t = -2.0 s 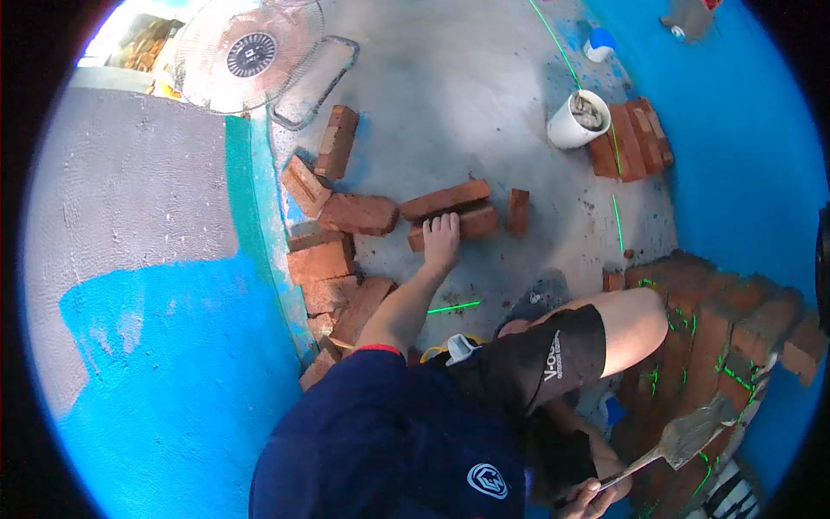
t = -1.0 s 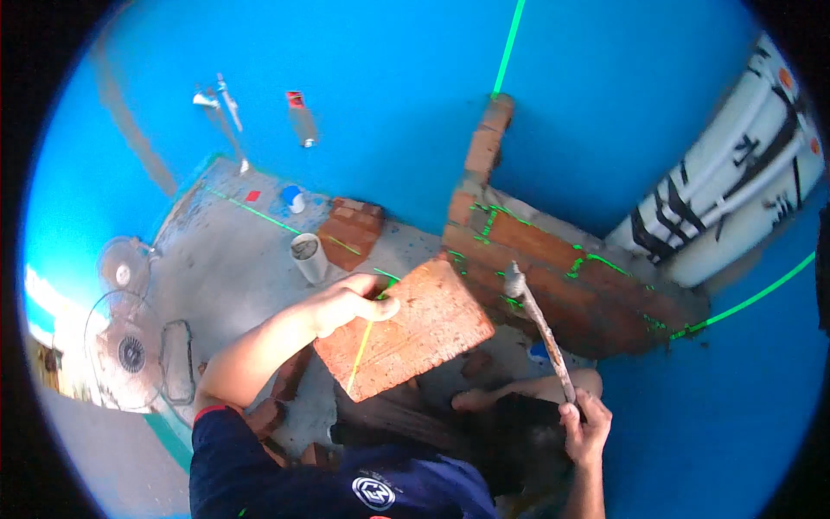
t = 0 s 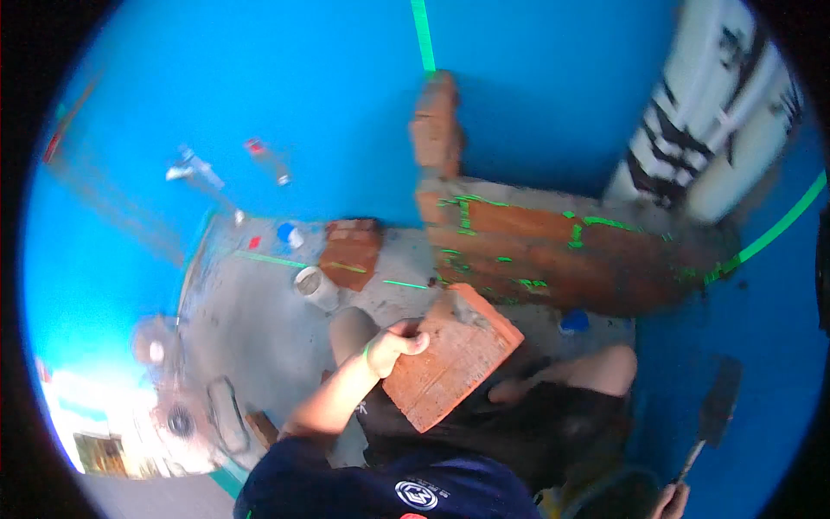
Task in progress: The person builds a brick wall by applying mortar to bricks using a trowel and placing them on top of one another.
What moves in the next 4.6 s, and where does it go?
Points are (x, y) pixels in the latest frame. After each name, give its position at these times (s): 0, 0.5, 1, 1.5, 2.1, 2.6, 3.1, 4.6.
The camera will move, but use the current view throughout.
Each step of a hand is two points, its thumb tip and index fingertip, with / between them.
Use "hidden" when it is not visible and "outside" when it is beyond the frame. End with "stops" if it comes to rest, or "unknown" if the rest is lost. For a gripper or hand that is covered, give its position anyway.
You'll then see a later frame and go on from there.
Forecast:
red clay brick: (450, 357) (463, 359) (487, 379) (485, 376) (427, 337) (414, 340) (443, 358) (439, 416)
metal brick trowel: (709, 426) (668, 502) (559, 392) (597, 419) outside (610, 501) (643, 514) (564, 402)
left hand: (422, 337)/(435, 326) (446, 343)/(442, 322) (488, 376)/(491, 353) (467, 366)/(479, 346) (400, 307)/(426, 304) (387, 314)/(409, 302) (421, 338)/(438, 321) (444, 388)/(458, 383)
right hand: (676, 478)/(678, 471) outside (599, 465)/(586, 488) (611, 484)/(586, 507) outside (602, 507)/(595, 510) outside (606, 421)/(620, 409)

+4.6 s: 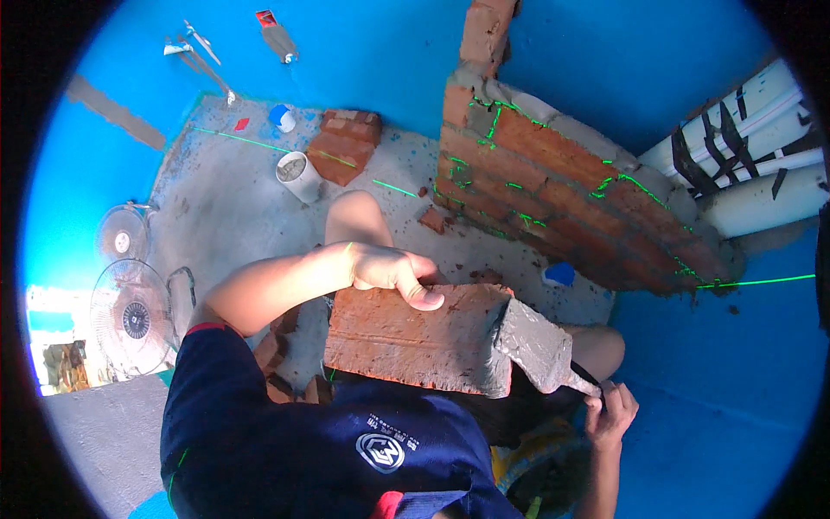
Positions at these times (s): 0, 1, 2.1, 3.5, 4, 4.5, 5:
red clay brick: (419, 339) (462, 270) (486, 242) (537, 81) (532, 82) (559, 92) (569, 96)
metal brick trowel: (549, 359) (615, 284) (590, 248) (561, 293) (546, 292) (514, 237) (494, 181)
left hand: (436, 307)/(447, 304) (442, 254)/(463, 228) (464, 259)/(521, 235) (529, 84)/(558, 55) (528, 90)/(551, 55) (544, 103)/(567, 74) (555, 99)/(576, 73)
right hand: (585, 396)/(600, 388) (544, 372)/(537, 343) (544, 325)/(508, 313) (502, 350)/(493, 342) (508, 350)/(493, 349) (519, 319)/(517, 327) (521, 243)/(532, 251)

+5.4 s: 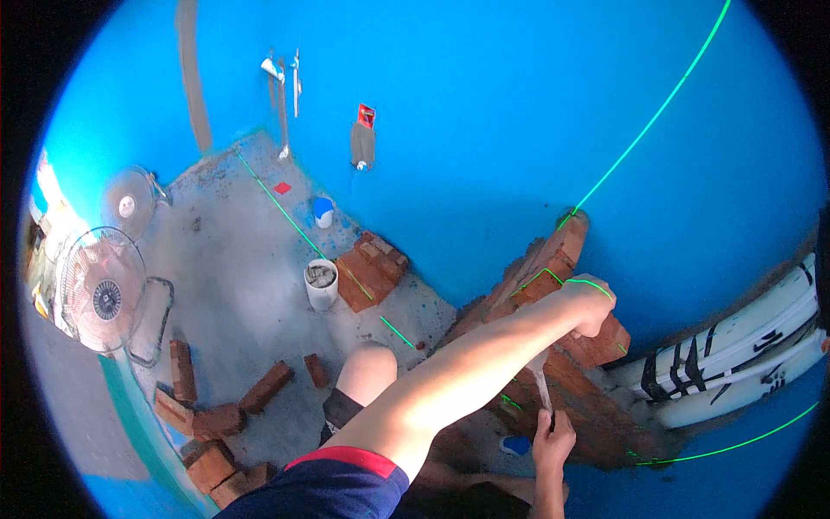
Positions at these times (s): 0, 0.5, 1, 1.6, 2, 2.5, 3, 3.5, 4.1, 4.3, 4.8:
metal brick trowel: (537, 363) (548, 359) (552, 365) (554, 376) (551, 384) (533, 390) (600, 432) (600, 439) (506, 395) (485, 387) (480, 338)
left hand: (579, 325)/(589, 317) (590, 329)/(597, 323) (596, 331)/(603, 325) (592, 329)/(597, 325) (589, 326)/(594, 325) (577, 327)/(595, 314) (568, 330)/(596, 307) (508, 311)/(505, 306) (556, 256)/(589, 233) (560, 300)/(599, 283) (548, 303)/(576, 293)
right hand: (540, 416)/(548, 424) (556, 411)/(564, 421) (563, 415)/(570, 417) (559, 415)/(564, 426) (558, 418)/(563, 429) (547, 437)/(554, 443) (571, 483)/(548, 492) (573, 492)/(555, 503) (537, 459)/(549, 456) (525, 445)/(538, 448) (532, 394)/(549, 396)

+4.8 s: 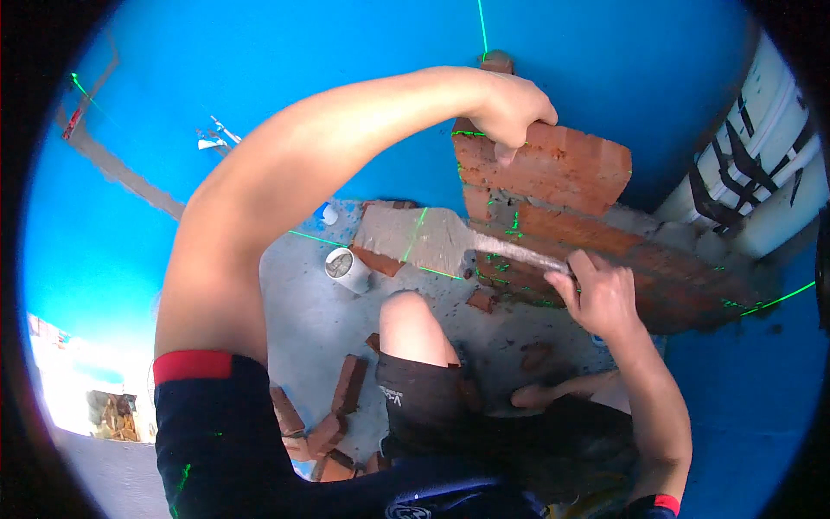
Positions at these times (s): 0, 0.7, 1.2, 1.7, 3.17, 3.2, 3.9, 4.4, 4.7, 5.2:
metal brick trowel: (454, 241) (483, 193) (481, 208) (470, 202) (469, 215) (464, 222) (474, 240) (560, 313) (574, 287) (571, 260)
left hand: (503, 164)/(540, 135) (507, 162)/(541, 138) (505, 166)/(541, 138) (504, 161)/(541, 138) (499, 159)/(538, 136) (500, 159)/(539, 136) (501, 159)/(544, 134) (504, 84)/(510, 60) (491, 157)/(513, 107) (504, 154)/(521, 114)
right hand: (550, 277)/(577, 271) (568, 241)/(592, 247) (564, 249)/(589, 253) (556, 245)/(580, 246) (552, 251)/(578, 256) (551, 254)/(577, 257) (554, 283)/(580, 288) (590, 378)/(598, 385) (590, 358)/(595, 372) (593, 329)/(597, 339)

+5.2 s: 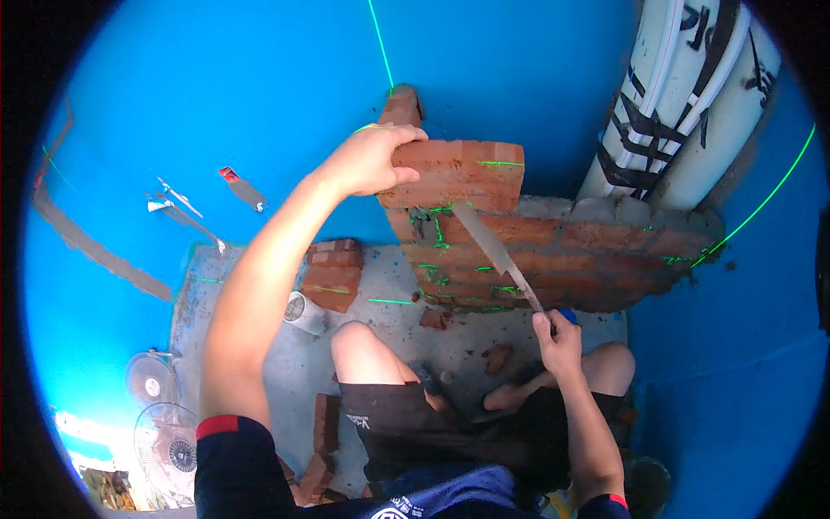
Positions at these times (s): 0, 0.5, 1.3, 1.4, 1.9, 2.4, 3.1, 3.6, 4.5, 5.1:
metal brick trowel: (501, 258) (506, 256) (448, 303) (421, 283) (351, 257) (341, 235) (316, 214) (391, 310) (475, 216) (460, 181)
left hand: (415, 176)/(425, 137) (415, 176)/(424, 139) (440, 348)/(437, 339) (464, 363)/(459, 354) (489, 358)/(492, 348) (488, 361)/(491, 350) (485, 353)/(490, 341) (485, 388)/(490, 379) (477, 390)/(475, 376) (480, 390)/(478, 377)
right hand: (536, 315)/(544, 326) (536, 313)/(543, 327) (489, 378)/(484, 393) (460, 373)/(457, 387) (371, 309)/(368, 322) (352, 277)/(349, 291) (322, 268)/(321, 283) (418, 370)/(434, 372) (535, 210)/(568, 204) (508, 150)/(566, 138)

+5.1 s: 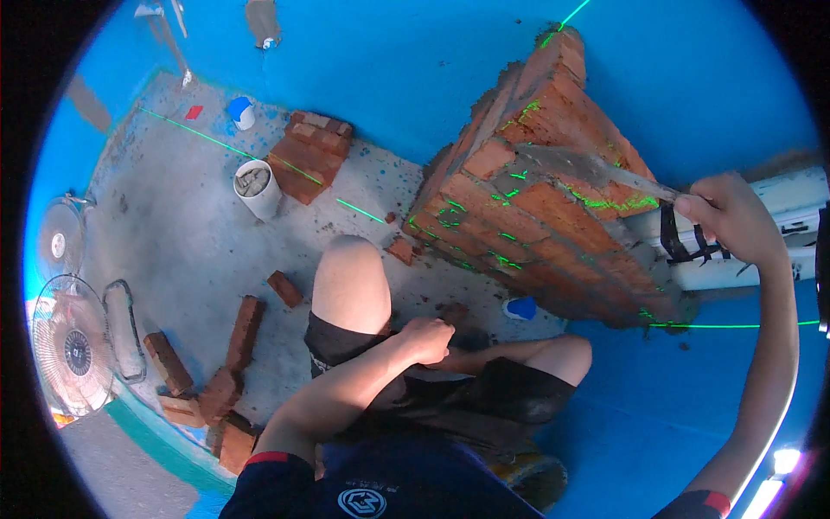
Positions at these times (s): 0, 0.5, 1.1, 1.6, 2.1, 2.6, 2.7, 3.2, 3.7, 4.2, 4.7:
metal brick trowel: (599, 171) (624, 230) (593, 190) (541, 188) (594, 155) (631, 230) (569, 238) (569, 221) (619, 240) (668, 441) (578, 304)
left hand: (446, 354)/(443, 337) (447, 357)/(445, 341) (448, 358)/(446, 344) (455, 356)/(451, 346) (452, 353)/(448, 345) (450, 354)/(448, 342) (450, 357)/(449, 342) (435, 359)/(435, 343) (433, 357)/(432, 338) (441, 351)/(439, 343) (602, 166)/(624, 145)
right hand: (677, 199)/(711, 228) (690, 254)/(707, 245) (666, 227)/(682, 217) (618, 204)/(643, 206) (678, 155)/(720, 172) (677, 259)/(688, 250) (631, 274)/(643, 261) (618, 267)/(629, 262) (649, 299)/(657, 296) (628, 477)/(618, 481) (560, 391)/(557, 386)

